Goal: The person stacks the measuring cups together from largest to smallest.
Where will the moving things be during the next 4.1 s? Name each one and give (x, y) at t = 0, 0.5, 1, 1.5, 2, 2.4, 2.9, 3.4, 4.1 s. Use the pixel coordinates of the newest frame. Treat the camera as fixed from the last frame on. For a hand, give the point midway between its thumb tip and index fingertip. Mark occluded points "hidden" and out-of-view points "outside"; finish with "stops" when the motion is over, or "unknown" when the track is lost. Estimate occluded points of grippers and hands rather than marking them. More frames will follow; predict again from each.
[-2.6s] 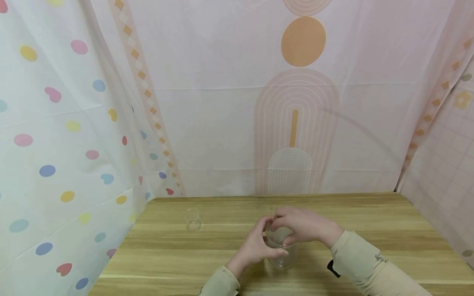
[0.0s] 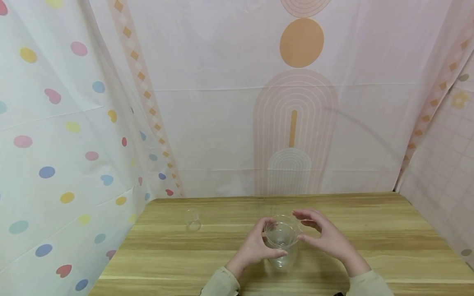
left hand: (270, 234) (269, 234) (269, 234) (269, 234) (269, 234) (269, 234) (269, 234) (264, 234) (250, 233)
right hand: (284, 223) (285, 227) (283, 230) (279, 232) stops

